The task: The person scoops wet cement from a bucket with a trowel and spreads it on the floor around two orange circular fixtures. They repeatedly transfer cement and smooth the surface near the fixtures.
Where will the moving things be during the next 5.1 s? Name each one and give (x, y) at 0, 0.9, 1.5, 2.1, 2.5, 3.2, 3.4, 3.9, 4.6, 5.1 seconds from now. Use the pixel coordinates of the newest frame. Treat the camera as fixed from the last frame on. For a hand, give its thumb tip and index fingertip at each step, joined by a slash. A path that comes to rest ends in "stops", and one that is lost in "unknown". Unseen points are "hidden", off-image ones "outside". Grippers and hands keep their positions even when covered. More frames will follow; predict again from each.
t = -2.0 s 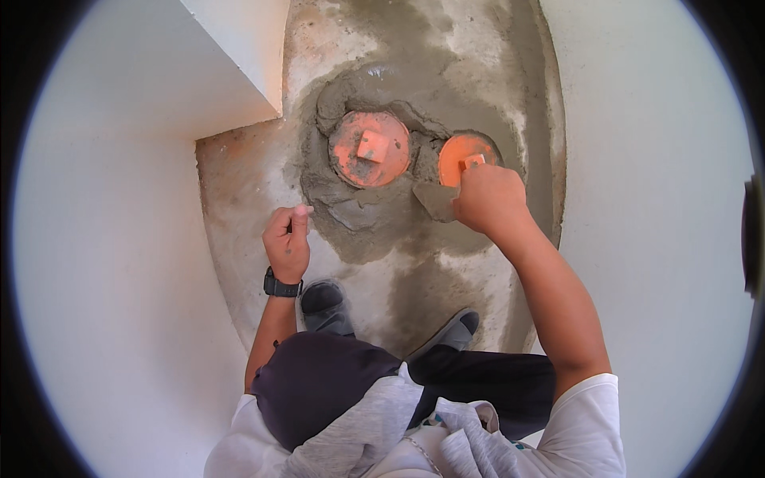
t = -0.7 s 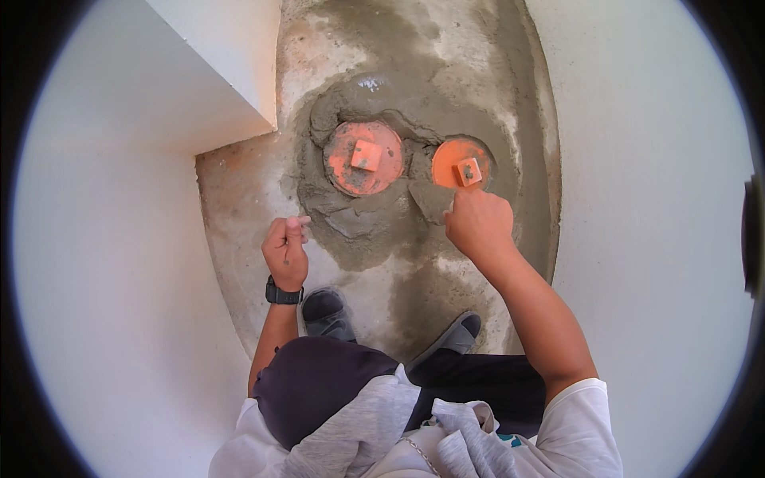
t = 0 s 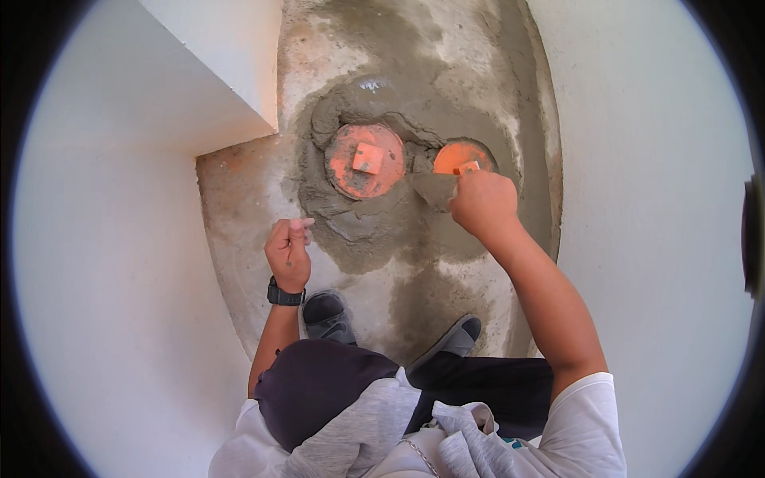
cement trowel with pale handle: (438, 191) (369, 231) (353, 220) (362, 224) (372, 223) (373, 219) (380, 223) (370, 214) (405, 209) (380, 244)
left hand: (295, 220)/(310, 223) (291, 239)/(285, 230) (290, 235)/(288, 230) (290, 237)/(288, 232) (299, 244)/(299, 241) (316, 250)/(316, 247) (313, 248)/(313, 246) (307, 244)/(310, 242) (309, 242)/(311, 240) (268, 231)/(276, 228)
right hand: (457, 201)/(468, 194) (398, 244)/(422, 243) (371, 225)/(395, 232) (377, 233)/(401, 240) (390, 227)/(411, 228) (392, 226)/(415, 229) (401, 231)/(423, 231) (392, 216)/(411, 211) (433, 213)/(448, 205) (392, 275)/(407, 282)

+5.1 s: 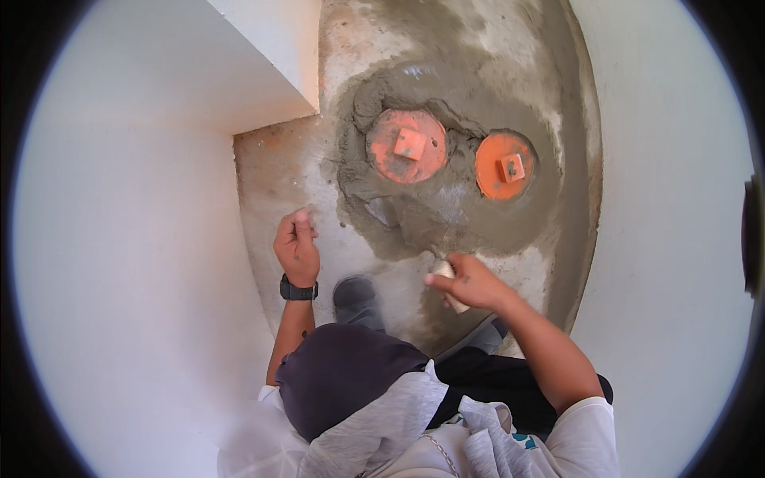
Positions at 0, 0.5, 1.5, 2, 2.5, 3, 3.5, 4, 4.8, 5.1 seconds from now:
cement trowel with pale handle: (421, 234) (367, 233) (355, 174) (349, 169) (350, 129) (393, 78) (364, 67) (407, 66) (443, 106) (435, 101)
left hand: (302, 214)/(311, 212) (278, 217)/(289, 211) (265, 207)/(281, 200) (272, 208)/(289, 200) (289, 206)/(303, 203) (281, 204)/(295, 200) (283, 195)/(302, 195) (306, 152)/(320, 155) (303, 277)/(285, 267) (326, 312)/(309, 302)
right hand: (431, 268)/(445, 277) (361, 269)/(378, 271) (377, 219)/(387, 202) (359, 208)/(377, 198) (354, 171)/(377, 175) (395, 123)/(416, 122) (396, 99)/(408, 90) (443, 87)/(454, 78) (466, 147)/(478, 132) (461, 139)/(472, 126)

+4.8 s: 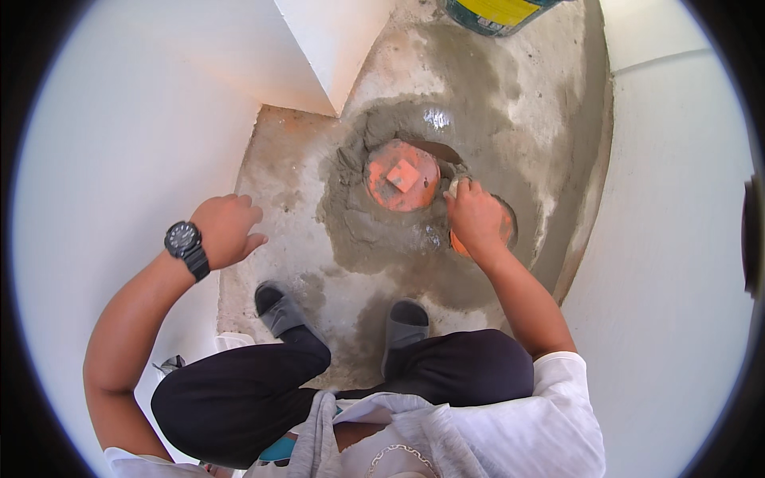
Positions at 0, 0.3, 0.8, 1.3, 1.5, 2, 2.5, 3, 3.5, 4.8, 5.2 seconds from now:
cement trowel with pale handle: (442, 154) (438, 147) (418, 117) (445, 146) (437, 141) (445, 148) (457, 161) (465, 171) (464, 174) (427, 124) (407, 114)
left hand: (260, 241)/(251, 227) (266, 278)/(257, 264) (281, 299)/(269, 287) (286, 307)/(276, 294) (288, 311)/(279, 297) (288, 315)/(279, 300) (287, 312)/(278, 296) (287, 311)/(278, 296) (288, 314)/(280, 297) (293, 319)/(295, 287) (295, 319)/(295, 288)
right hand: (447, 197)/(463, 189) (446, 188)/(461, 181) (452, 137)/(458, 134) (463, 173)/(483, 169) (453, 169)/(475, 168) (460, 172)/(482, 172) (465, 178)/(489, 181) (473, 184)/(495, 190) (469, 187)/(492, 192) (457, 143)/(463, 134) (440, 124)/(444, 124)

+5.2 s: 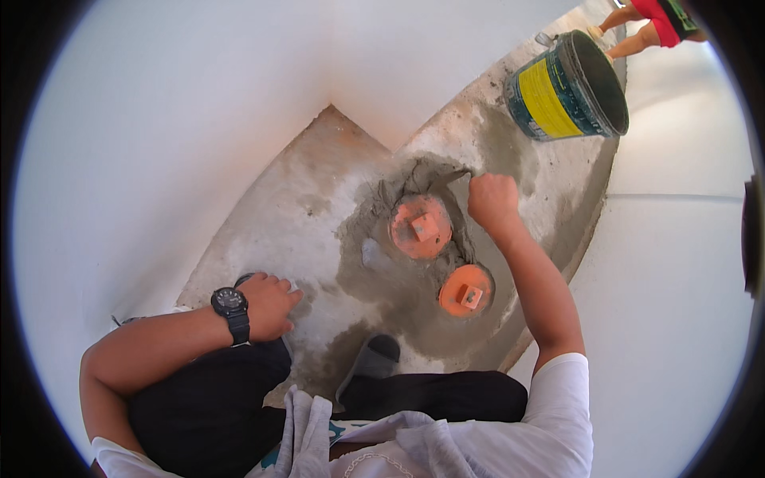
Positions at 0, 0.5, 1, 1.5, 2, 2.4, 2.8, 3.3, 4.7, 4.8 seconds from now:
cement trowel with pale handle: (453, 178) (449, 171) (419, 174) (417, 175) (416, 181) (423, 191) (432, 184) (430, 181) (433, 160) (436, 160)
left hand: (287, 328)/(294, 296) (285, 329)/(292, 297) (287, 330)/(295, 299) (289, 337)/(297, 306) (285, 327)/(292, 291) (277, 330)/(284, 295) (274, 331)/(281, 297) (275, 330)/(283, 295) (272, 328)/(277, 292) (272, 327)/(278, 291)
right hand: (477, 198)/(480, 199) (475, 191)/(475, 195) (450, 188)/(451, 192) (447, 187)/(447, 192) (450, 197)/(449, 202) (457, 208)/(456, 206) (459, 206)/(461, 200) (455, 201)/(454, 200) (451, 202)/(451, 185) (454, 202)/(455, 184)

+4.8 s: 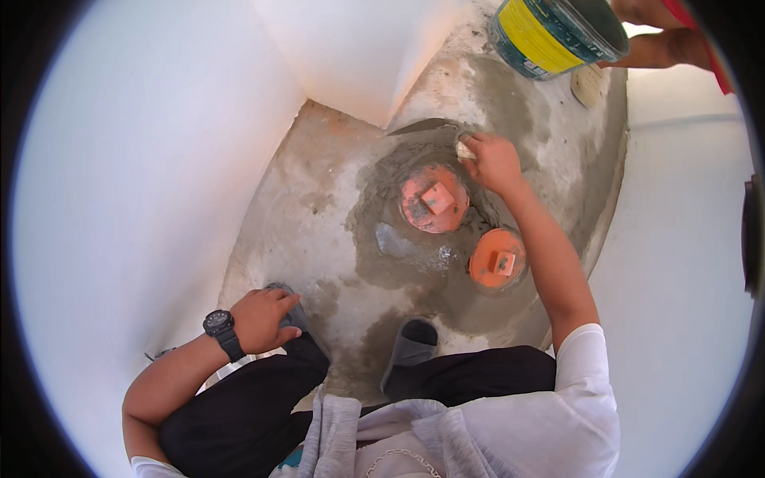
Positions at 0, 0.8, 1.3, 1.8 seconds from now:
cement trowel with pale handle: (432, 125) (406, 139) (533, 219) (417, 191)
left hand: (296, 333)/(296, 297) (296, 339)/(299, 302) (309, 333)/(317, 298) (300, 349)/(304, 317)
right hand: (462, 165)/(459, 146) (457, 171)/(449, 152) (539, 255)/(554, 254) (444, 209)/(461, 201)

